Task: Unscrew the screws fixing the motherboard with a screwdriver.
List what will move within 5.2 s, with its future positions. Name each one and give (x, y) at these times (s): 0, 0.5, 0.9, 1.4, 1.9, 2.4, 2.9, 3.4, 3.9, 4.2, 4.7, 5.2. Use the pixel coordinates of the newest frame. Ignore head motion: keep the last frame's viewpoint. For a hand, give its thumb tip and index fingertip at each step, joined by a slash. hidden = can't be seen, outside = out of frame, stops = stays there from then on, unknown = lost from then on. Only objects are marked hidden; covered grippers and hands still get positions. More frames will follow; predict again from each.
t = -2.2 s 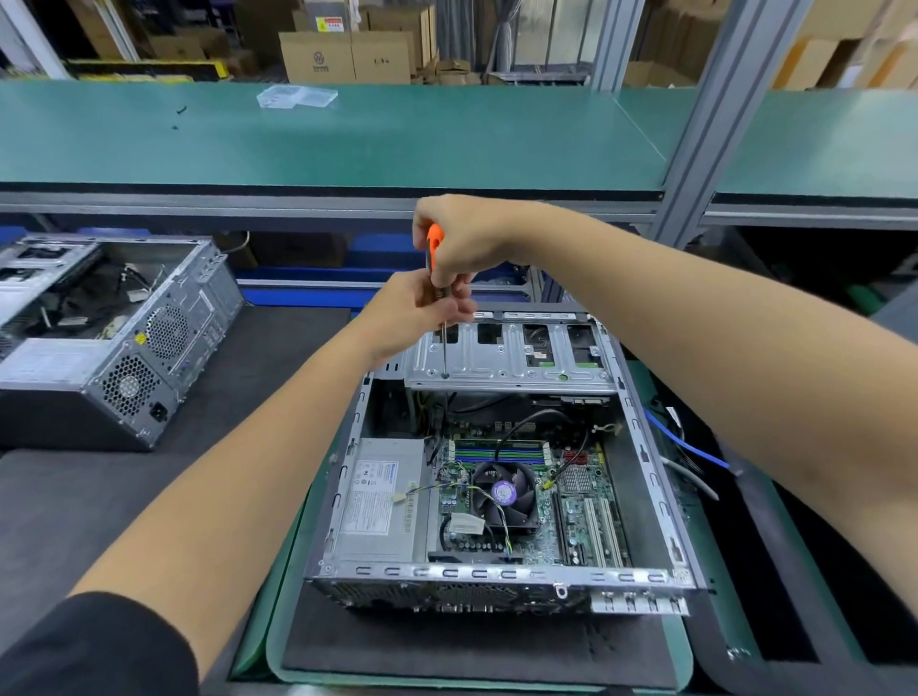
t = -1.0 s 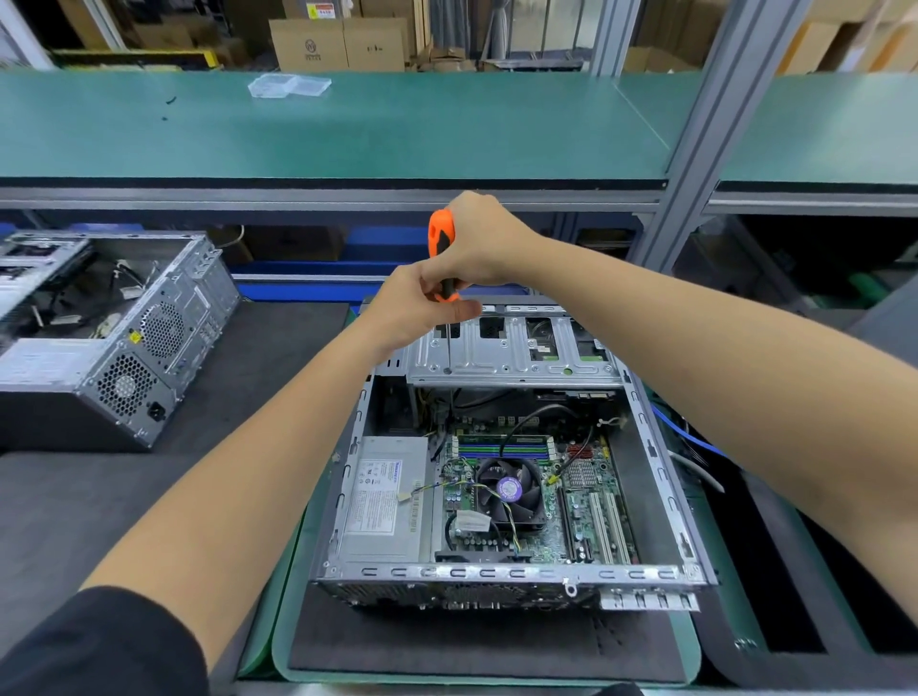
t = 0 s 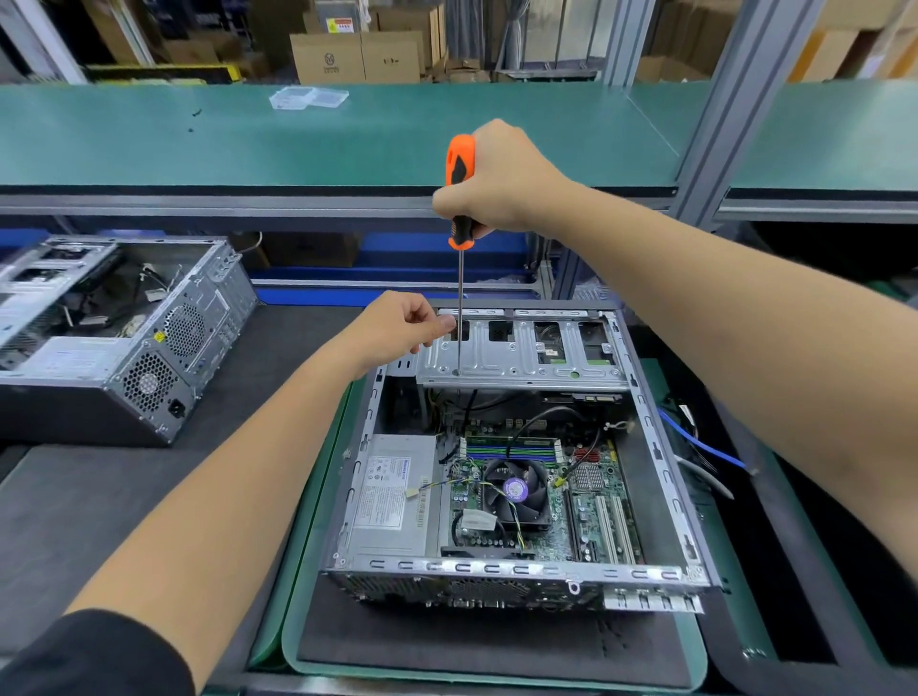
long screwdriver with orange and black handle: (460, 244) (472, 163) (520, 151) (504, 223) (454, 307) (451, 328) (455, 332) (452, 331) (451, 336) (446, 331) (451, 338) (449, 340)
left hand: (453, 316)/(432, 332) (464, 294)/(471, 298) (515, 307)/(515, 319) (494, 357)/(489, 365) (460, 401)/(452, 412) (456, 406)/(452, 409) (459, 411)/(456, 413) (457, 409)/(455, 413) (459, 412)/(456, 416) stops
right hand: (446, 201)/(470, 194) (449, 81)/(489, 83) (506, 48)/(530, 77) (487, 152)/(522, 154) (439, 267)/(458, 268) (429, 290)/(454, 281) (431, 297)/(460, 284) (428, 297)/(457, 286) (423, 305)/(453, 289) (407, 276)/(453, 287) (446, 289)/(434, 300) (423, 293)/(454, 285)

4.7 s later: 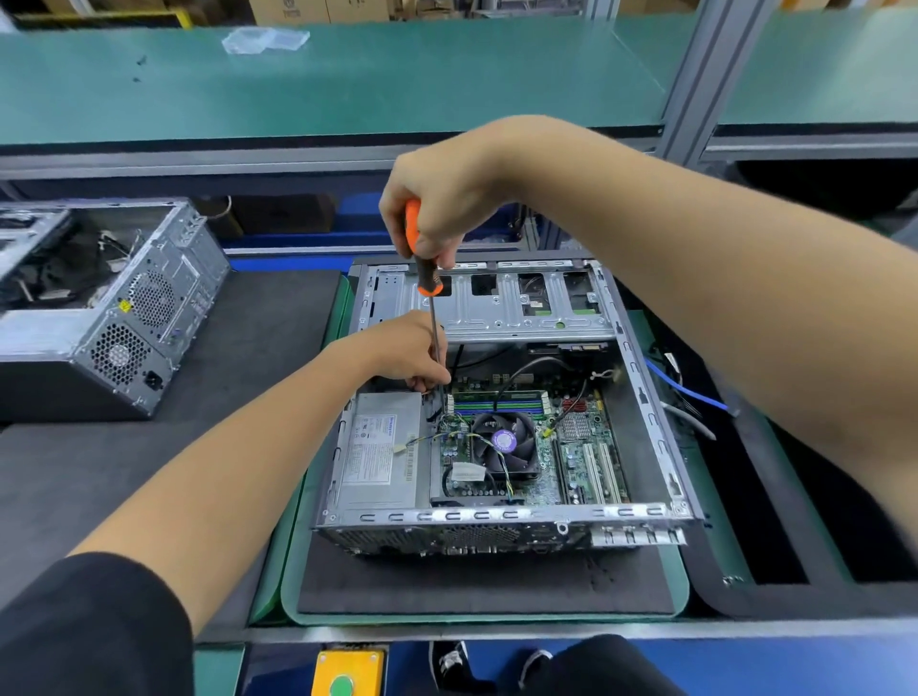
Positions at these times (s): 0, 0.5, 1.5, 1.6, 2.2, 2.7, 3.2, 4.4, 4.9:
long screwdriver with orange and black handle: (430, 290) (429, 292) (426, 290) (430, 291) (423, 282) (434, 284) (430, 276) (437, 279) (440, 274)
left hand: (447, 375)/(432, 375) (443, 373)/(438, 378) (430, 278)/(452, 253) (433, 278)/(449, 260) (460, 279)/(442, 259) (441, 288)/(458, 271) (460, 300)/(457, 266) (459, 297)/(441, 269) (451, 286)/(445, 271)
right hand: (421, 235)/(410, 247) (397, 240)/(429, 228) (376, 226)/(419, 244) (385, 240)/(416, 248) (372, 230)/(437, 239) (439, 228)/(426, 255) (411, 240)/(434, 257) (375, 224)/(432, 226) (390, 239)/(417, 222)

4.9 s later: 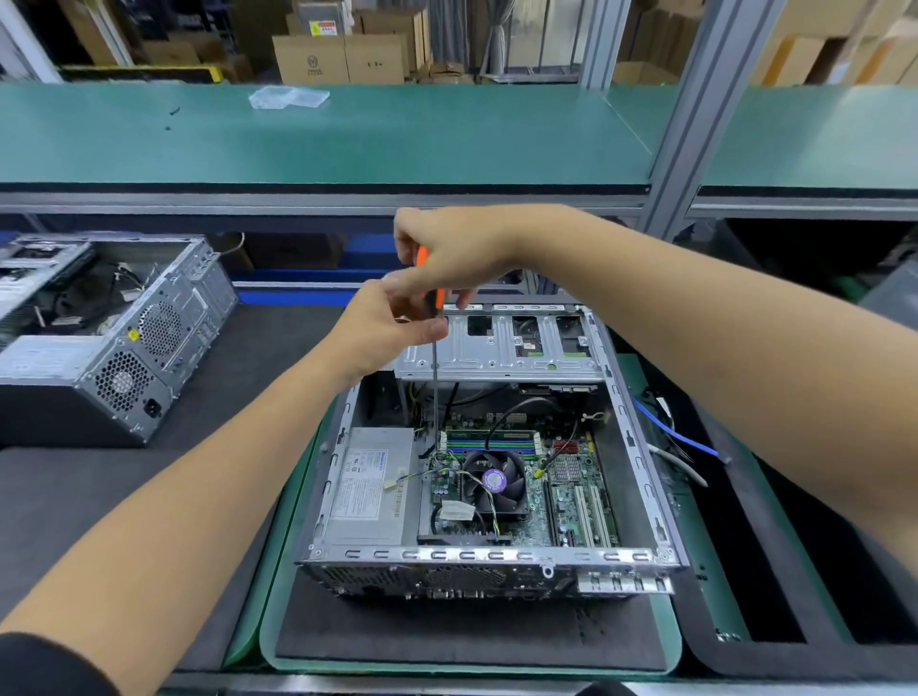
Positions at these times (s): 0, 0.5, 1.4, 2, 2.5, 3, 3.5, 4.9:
long screwdriver with orange and black handle: (435, 316) (436, 322) (450, 312) (438, 312) (441, 322) (425, 324) (431, 324) (457, 230)
left hand: (445, 327)/(440, 313) (434, 333)/(444, 312) (457, 322)/(459, 300) (453, 324)/(441, 309) (446, 342)/(433, 338) (436, 366)/(440, 365) (451, 366)/(424, 373) (422, 390)/(432, 384)
right hand: (388, 283)/(415, 268) (386, 279)/(425, 272) (434, 293)/(437, 282) (412, 288)/(436, 280) (395, 285)/(421, 268) (390, 292)/(408, 260) (388, 280)/(413, 257) (439, 169)/(454, 123)

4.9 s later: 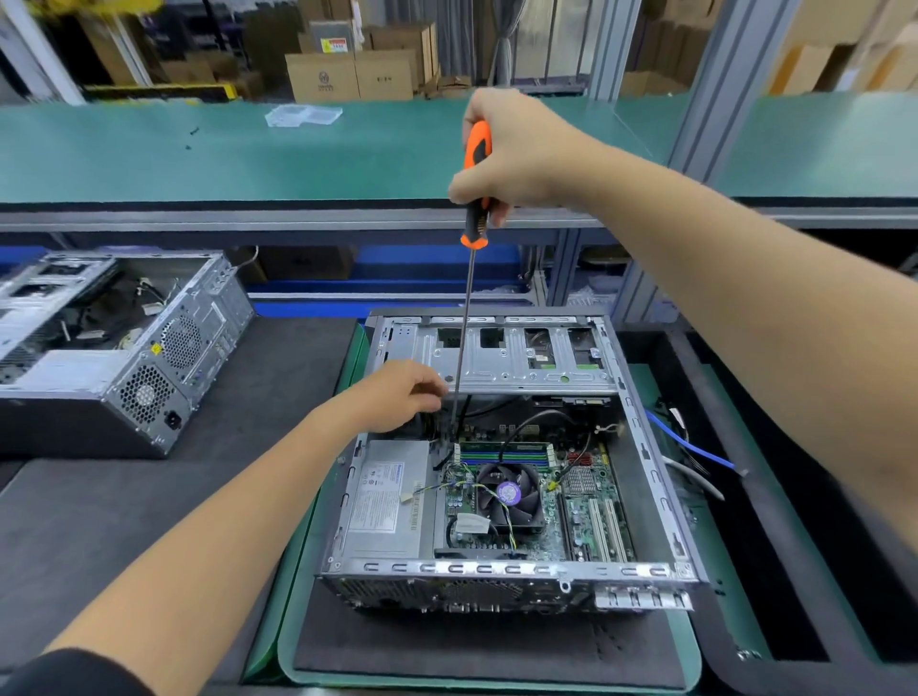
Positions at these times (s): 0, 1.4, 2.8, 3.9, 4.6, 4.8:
long screwdriver with orange and black handle: (473, 247) (835, 190) (810, 260) (572, 324) (604, 321) (585, 328)
left hand: (436, 401)/(446, 395) (707, 417)/(685, 413) (794, 447)/(763, 457) (564, 469)/(556, 450) (533, 434)/(537, 440) (512, 424)/(525, 428)
right hand: (455, 188)/(470, 144) (882, 76)/outside (811, 186)/(852, 178) (560, 281)/(593, 258) (577, 281)/(609, 257) (560, 289)/(592, 262)

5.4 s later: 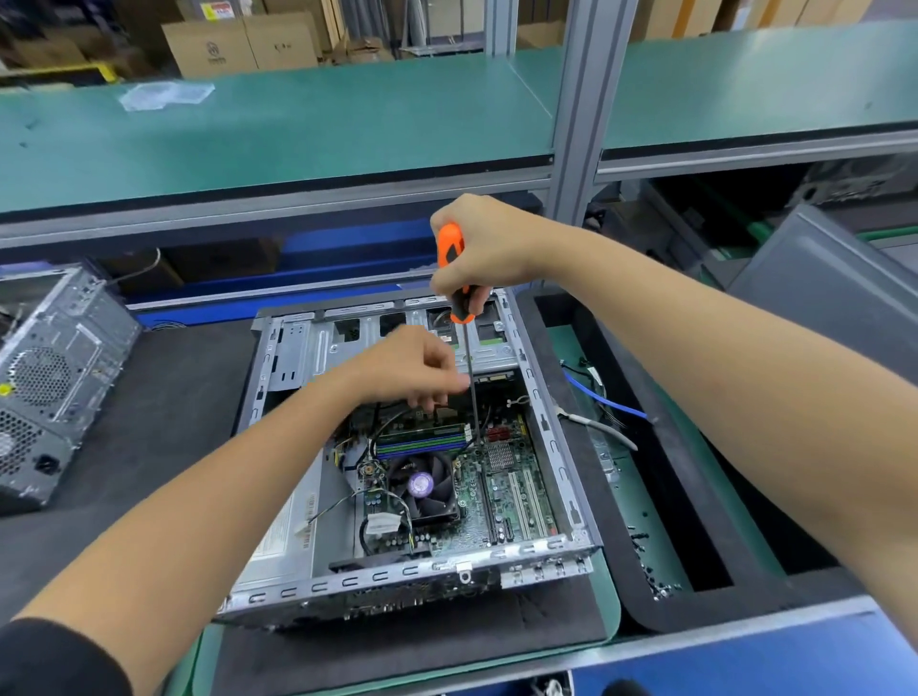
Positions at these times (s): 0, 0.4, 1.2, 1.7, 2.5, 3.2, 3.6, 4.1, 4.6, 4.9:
long screwdriver with orange and black handle: (462, 319) (464, 315) (467, 325) (480, 326) (473, 314) (479, 322) (476, 322) (483, 321) (476, 322) (480, 317)
left hand: (466, 380)/(449, 391) (473, 362)/(475, 373) (482, 372)/(470, 384) (495, 376)/(474, 386) (512, 319)/(503, 320) (469, 321)/(490, 307) (471, 355)/(479, 358) (481, 353)/(466, 359) (481, 359)/(496, 365) (481, 355)/(495, 361)
right hand: (438, 282)/(461, 251) (437, 278)/(463, 249) (426, 308)/(468, 287) (481, 307)/(475, 298) (434, 289)/(480, 275) (426, 258)/(491, 271) (464, 276)/(468, 283) (461, 281)/(491, 277) (469, 298)/(461, 288) (439, 251)/(480, 262)

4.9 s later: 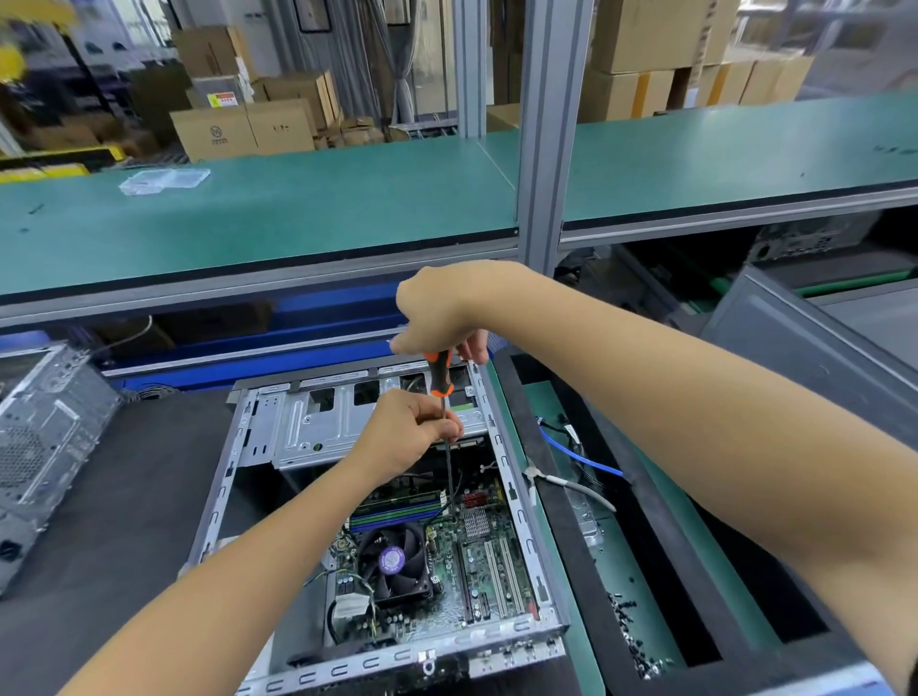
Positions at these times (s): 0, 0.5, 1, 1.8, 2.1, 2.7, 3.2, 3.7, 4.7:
long screwdriver with orange and black handle: (442, 390) (437, 397) (437, 396) (435, 401) (429, 403) (435, 401) (439, 396) (434, 398) (436, 368)
left hand: (448, 425)/(459, 432) (461, 431)/(442, 446) (463, 432)/(428, 445) (455, 438)/(441, 450) (457, 440)/(426, 448) (446, 438)/(451, 446) (458, 434)/(425, 444) (456, 434)/(444, 449) (455, 471)/(442, 459)
right hand: (398, 333)/(437, 342) (437, 378)/(422, 364) (411, 358)/(426, 355) (381, 358)/(422, 348) (377, 372)/(412, 361) (396, 376)/(408, 358) (403, 361)/(417, 352) (387, 365)/(410, 349) (412, 325)/(419, 316)

